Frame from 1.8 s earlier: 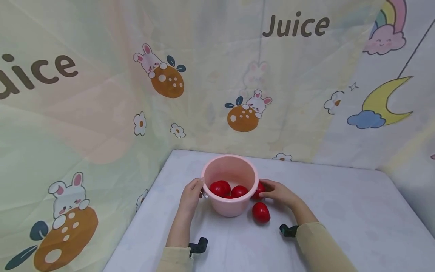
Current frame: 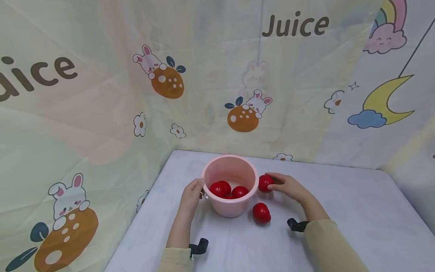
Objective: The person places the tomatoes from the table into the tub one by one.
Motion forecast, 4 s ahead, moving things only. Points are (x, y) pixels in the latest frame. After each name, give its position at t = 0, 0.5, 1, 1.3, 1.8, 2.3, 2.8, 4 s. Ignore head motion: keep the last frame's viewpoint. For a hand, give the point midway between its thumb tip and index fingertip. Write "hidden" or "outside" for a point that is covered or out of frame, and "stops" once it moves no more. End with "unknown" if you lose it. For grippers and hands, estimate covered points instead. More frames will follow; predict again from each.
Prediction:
red tomato: (266, 184) (268, 175) (269, 165) (266, 160) (249, 155) (233, 157) (222, 171) (233, 178)
right hand: (268, 182) (273, 172) (274, 163) (270, 158) (252, 152) (235, 155) (221, 170) (224, 158)

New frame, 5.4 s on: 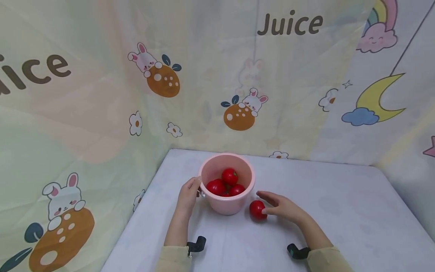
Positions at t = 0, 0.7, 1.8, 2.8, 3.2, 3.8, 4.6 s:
red tomato: (258, 210) (258, 211) (261, 202) (264, 168) (247, 158) (226, 160) (219, 170)
right hand: (261, 203) (260, 210) (264, 201) (268, 168) (250, 157) (228, 158) (219, 169)

